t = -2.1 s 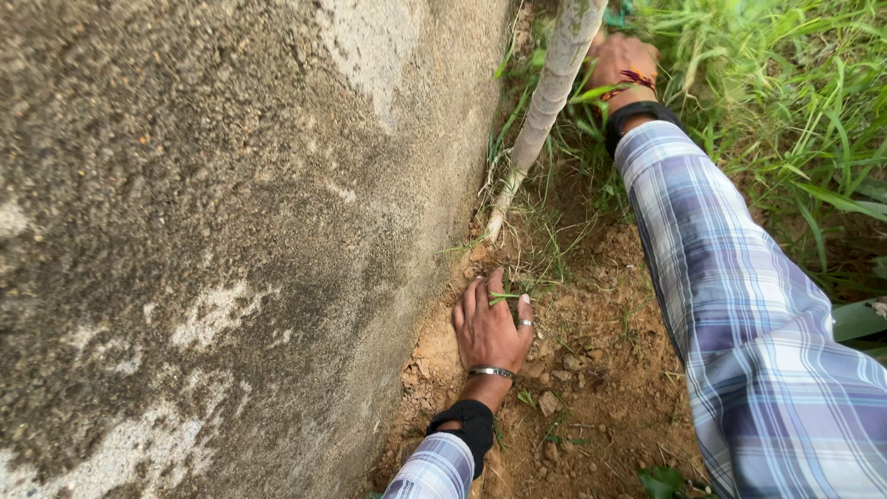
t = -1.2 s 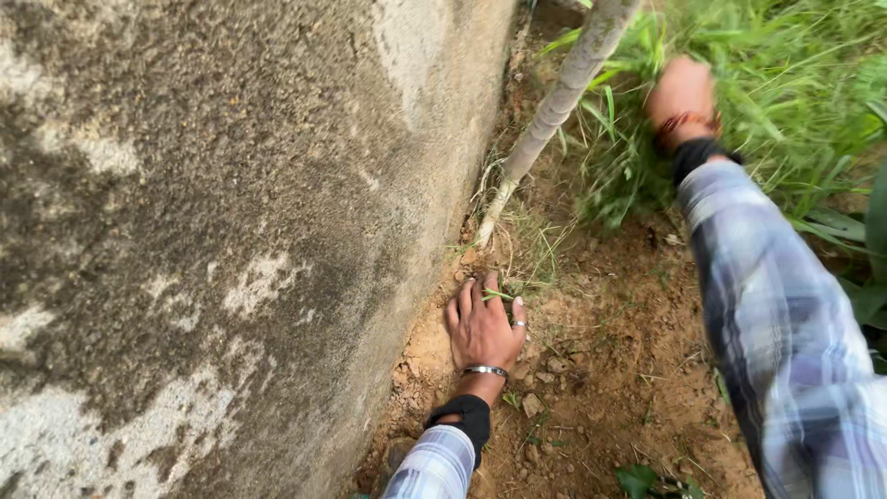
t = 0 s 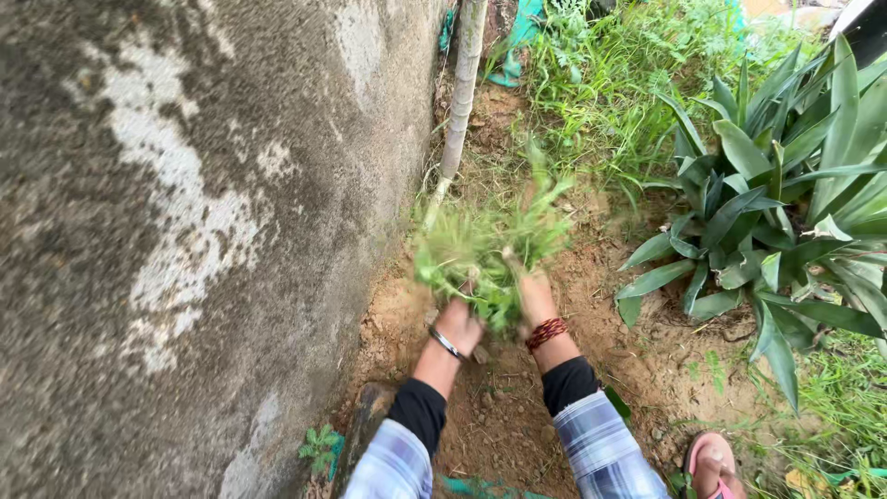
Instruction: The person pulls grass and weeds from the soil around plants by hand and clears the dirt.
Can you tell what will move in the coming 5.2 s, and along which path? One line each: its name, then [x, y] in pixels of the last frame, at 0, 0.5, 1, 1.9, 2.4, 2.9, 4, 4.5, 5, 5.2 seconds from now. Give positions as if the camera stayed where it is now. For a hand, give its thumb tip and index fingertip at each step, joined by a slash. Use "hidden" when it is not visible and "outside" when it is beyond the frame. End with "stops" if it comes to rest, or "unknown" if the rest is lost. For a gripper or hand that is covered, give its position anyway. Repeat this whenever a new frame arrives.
left hand: [474, 268]/[486, 267] [475, 247]/[464, 243] [452, 268]/[430, 244] [458, 264]/[439, 244] [450, 260]/[435, 242] [457, 263]/[436, 243] [461, 266]/[438, 244] [458, 262]/[437, 240] stops
right hand: [509, 257]/[507, 267] [498, 289]/[491, 282] [527, 185]/[517, 144] [513, 181]/[518, 177] [550, 241]/[540, 257] [499, 182]/[497, 167] [499, 222]/[498, 227] [565, 209]/[562, 175] [560, 216]/[563, 211] [532, 251]/[536, 246]

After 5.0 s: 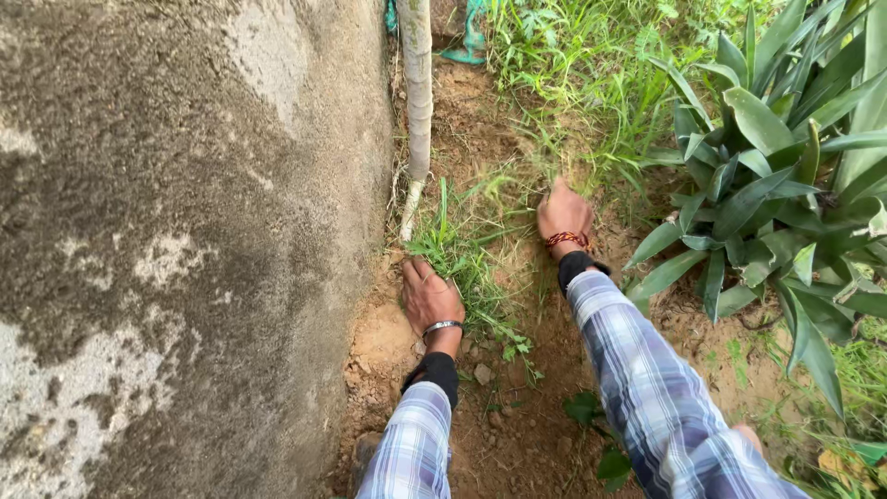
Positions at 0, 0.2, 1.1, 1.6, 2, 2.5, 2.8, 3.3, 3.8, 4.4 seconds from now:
bunch of green grass and weeds: [460, 263] [466, 259] [502, 276] [504, 288] [508, 297] [510, 299] [509, 302] [509, 303] [508, 298] [506, 292]
left hand: [442, 273]/[417, 255] [443, 270]/[418, 252] [495, 270]/[482, 245] [482, 287]/[490, 262] [483, 295]/[492, 275] [484, 296]/[493, 276] [483, 296]/[490, 281] [481, 296]/[488, 283] [483, 288]/[488, 281] [482, 281]/[486, 272]
right hand: [551, 198]/[554, 191] [526, 242]/[529, 236] [490, 338]/[502, 313] [549, 297]/[546, 278] [629, 260]/[643, 221] [707, 269]/[693, 226] [684, 246]/[694, 222] [734, 245]/[744, 248] [782, 252]/[790, 257] [694, 243]/[690, 232]

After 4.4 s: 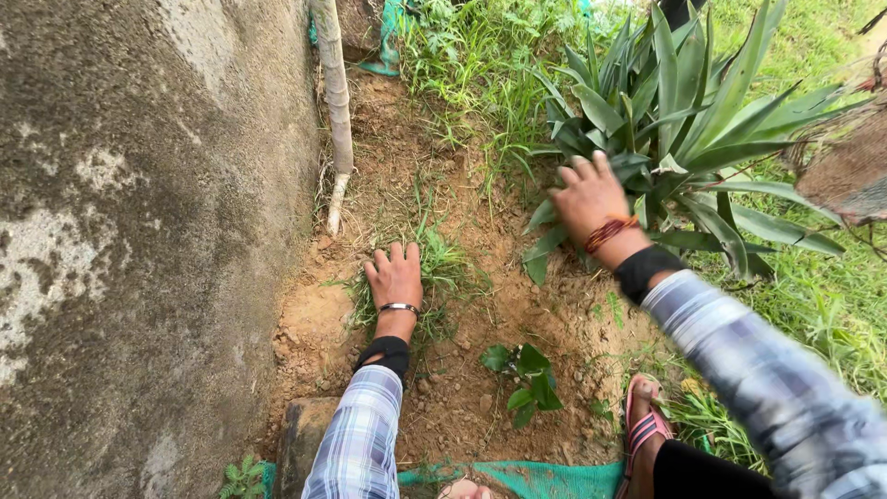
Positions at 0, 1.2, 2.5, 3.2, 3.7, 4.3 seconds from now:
bunch of green grass and weeds: [427, 272] [505, 308] [499, 305] [498, 302] [484, 298] [484, 292]
left hand: [405, 263]/[408, 255] [519, 218]/[518, 214] [501, 198]/[497, 164] [503, 195]/[505, 180] [413, 234]/[368, 213] [411, 231]/[409, 222]
right hand: [563, 205]/[561, 198] [536, 314]/[530, 289] [538, 320]/[525, 278] [536, 312]/[529, 276] stops

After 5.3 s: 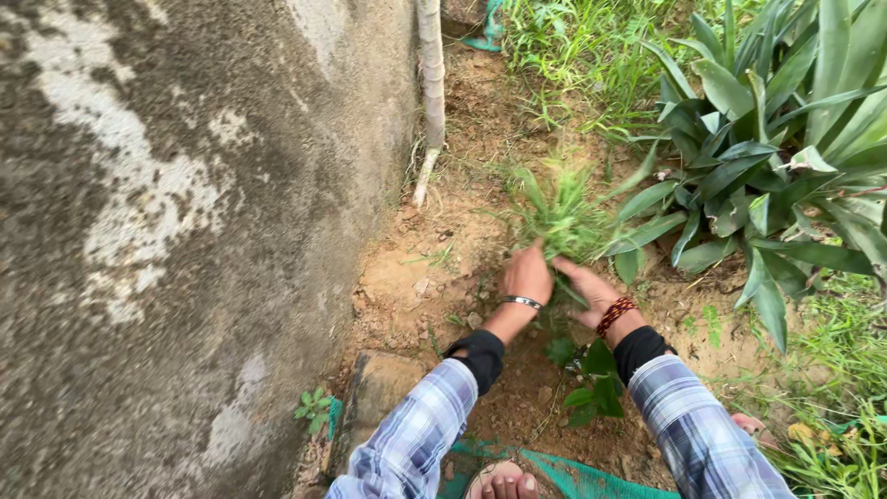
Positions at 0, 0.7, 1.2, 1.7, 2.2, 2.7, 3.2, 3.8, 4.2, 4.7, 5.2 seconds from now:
bunch of green grass and weeds: [561, 229] [586, 247] [581, 244] [580, 239] [582, 238] [585, 240] [583, 237] [585, 236] [583, 237] stops
left hand: [541, 259]/[541, 242] [426, 202]/[418, 166] [452, 171]/[454, 161] [451, 176]/[452, 177] [445, 155]/[445, 151] [423, 161]/[422, 163] [457, 223]/[472, 227] [462, 209]/[438, 193] [470, 175]/[469, 172] [553, 169]/[526, 151] [529, 179]/[523, 188]
right hand: [555, 258]/[549, 262] [597, 269]/[630, 255] [590, 276]/[632, 243] [587, 274]/[628, 241] [591, 276]/[632, 243] [589, 274]/[634, 242] [592, 275]/[620, 271] [596, 277]/[620, 274] [597, 277]/[627, 258] [596, 277]/[632, 249] [594, 280]/[629, 251]

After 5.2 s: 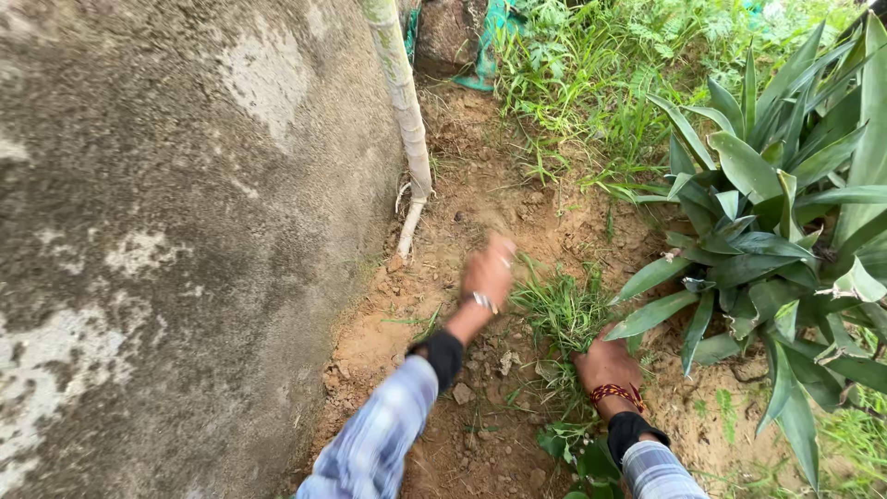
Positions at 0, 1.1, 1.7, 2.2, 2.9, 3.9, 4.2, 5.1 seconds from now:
left hand: [508, 245]/[502, 251] [445, 171]/[431, 166] [454, 167]/[456, 164] [501, 217]/[503, 215] [508, 257]/[516, 251] [495, 155]/[495, 147] [510, 209]/[520, 213] [558, 177]/[554, 171]

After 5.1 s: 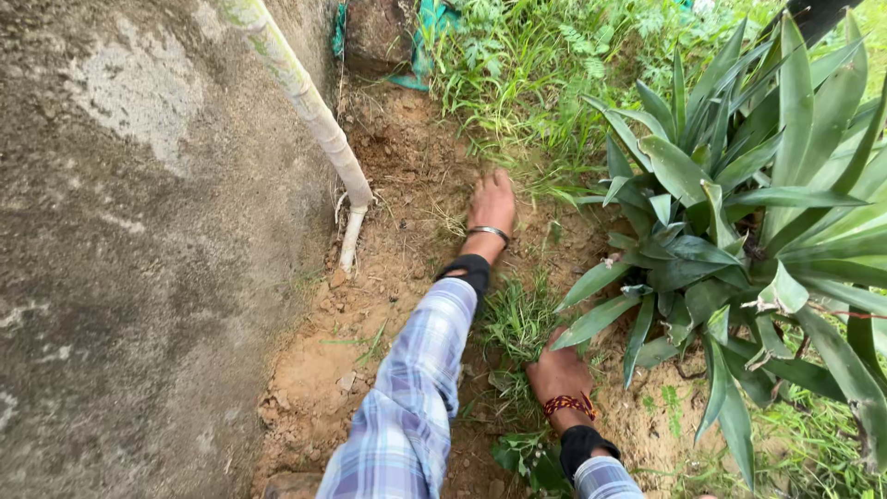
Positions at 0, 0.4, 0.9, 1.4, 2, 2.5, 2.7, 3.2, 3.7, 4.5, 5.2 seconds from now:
bunch of green grass and weeds: [524, 322] [526, 325] [518, 323] [515, 321] [515, 328] [452, 341] [437, 314] [655, 305] [832, 452] outside hidden
left hand: [503, 182]/[500, 175] [457, 217]/[464, 203] [467, 197]/[451, 177] [437, 224]/[417, 197] [408, 295]/[411, 290] [392, 308]/[395, 298] [406, 319]/[409, 308] [594, 317]/[617, 307] [711, 434]/[751, 421] outside [704, 331]/[737, 305]
right hand: [533, 365]/[562, 332] [536, 368]/[573, 329] [531, 372]/[565, 334] [524, 372]/[561, 334] [528, 372]/[560, 342] [454, 368]/[458, 345] [427, 357]/[438, 336] [642, 392]/[678, 357] outside/[828, 491] outside outside

